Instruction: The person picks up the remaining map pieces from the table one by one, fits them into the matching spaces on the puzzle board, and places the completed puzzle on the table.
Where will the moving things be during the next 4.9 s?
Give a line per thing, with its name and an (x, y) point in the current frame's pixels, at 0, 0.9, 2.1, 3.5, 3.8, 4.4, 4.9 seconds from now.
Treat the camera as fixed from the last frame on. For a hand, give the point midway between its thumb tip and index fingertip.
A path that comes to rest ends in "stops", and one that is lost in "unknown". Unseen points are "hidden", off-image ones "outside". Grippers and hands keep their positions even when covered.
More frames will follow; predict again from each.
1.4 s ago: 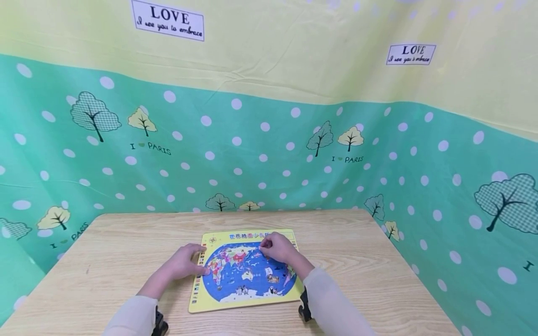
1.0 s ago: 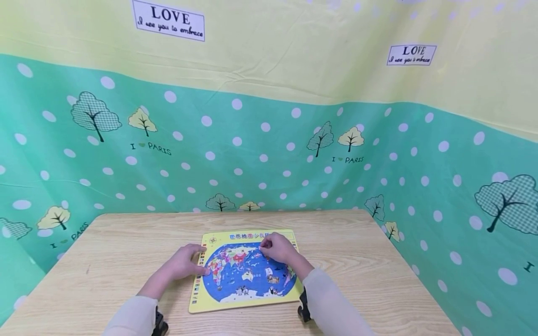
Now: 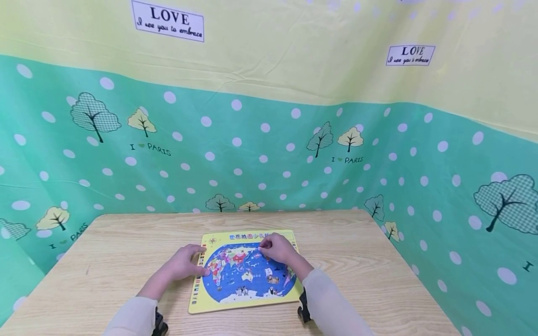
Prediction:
right hand: (255, 251) (256, 251) (254, 251) (256, 251) (256, 251) (259, 249) (267, 246)

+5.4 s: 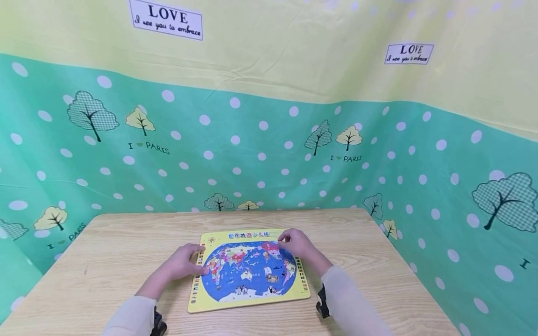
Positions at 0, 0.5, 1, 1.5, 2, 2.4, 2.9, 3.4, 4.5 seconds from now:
right hand: (275, 245) (286, 245) (295, 248) (303, 253) (312, 264) (319, 273) (322, 280) (322, 281) (320, 275)

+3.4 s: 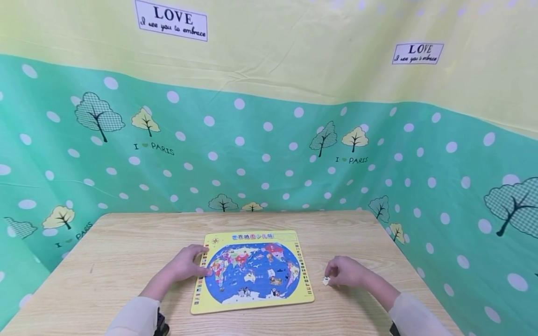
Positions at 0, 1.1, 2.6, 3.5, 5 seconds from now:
small pale Australia-shaped map piece: (328, 280) (324, 276) (319, 269) (311, 265) (296, 264)
right hand: (326, 285) (324, 279) (318, 268) (309, 264) (295, 262)

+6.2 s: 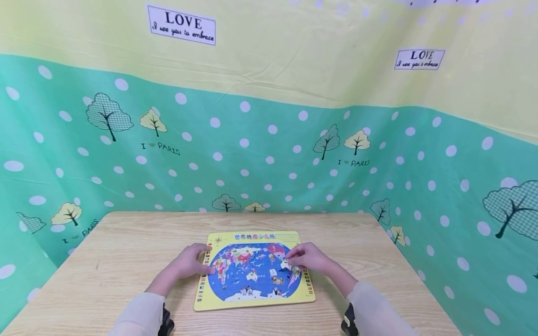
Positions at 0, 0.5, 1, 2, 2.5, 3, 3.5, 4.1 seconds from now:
small pale Australia-shaped map piece: (286, 265) (284, 265) (281, 265) (274, 268) (271, 269) (266, 269) (262, 270) (257, 271)
right hand: (284, 263) (281, 264) (279, 263) (271, 266) (268, 268) (264, 267) (259, 269) (254, 269)

